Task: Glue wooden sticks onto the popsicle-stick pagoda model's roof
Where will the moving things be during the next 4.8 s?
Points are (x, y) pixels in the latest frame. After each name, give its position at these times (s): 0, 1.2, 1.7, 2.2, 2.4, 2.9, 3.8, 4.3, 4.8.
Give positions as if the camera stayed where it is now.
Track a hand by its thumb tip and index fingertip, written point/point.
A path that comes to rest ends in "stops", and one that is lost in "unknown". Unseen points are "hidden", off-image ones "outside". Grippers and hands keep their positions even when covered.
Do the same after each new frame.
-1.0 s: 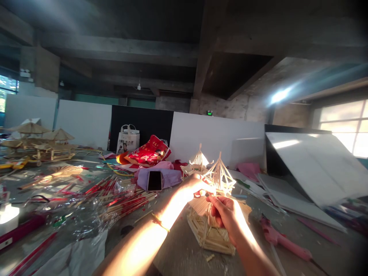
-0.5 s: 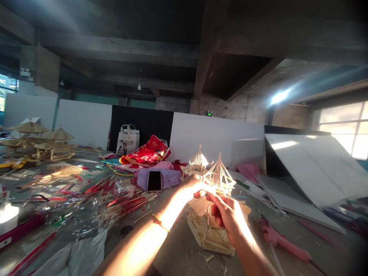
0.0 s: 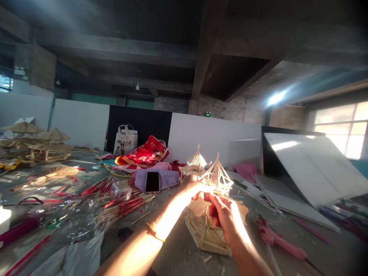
short wooden stick: hidden hidden hidden hidden (195, 189) (136, 197) (138, 212) (144, 221) (151, 232)
dark blue cutting pliers: (125, 235) (125, 235) (125, 235) (125, 235) (125, 235) (129, 246) (155, 259) (159, 255) hidden
right hand: (210, 193)/(208, 202) (210, 192)/(207, 200) (210, 192)/(206, 200) (206, 193)/(203, 203) (193, 208)/(195, 233) (142, 249)/(145, 238) outside outside unknown

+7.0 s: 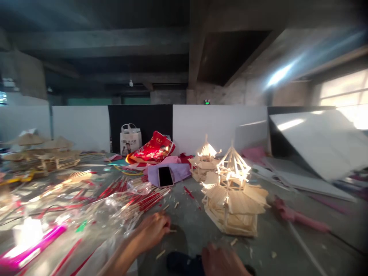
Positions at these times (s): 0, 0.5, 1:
short wooden stick: (172, 231) (171, 191) hidden
dark blue cutting pliers: hidden (175, 233) (198, 227)
left hand: (168, 229)/(170, 232) (170, 198)/(168, 199) (208, 180)/(207, 183)

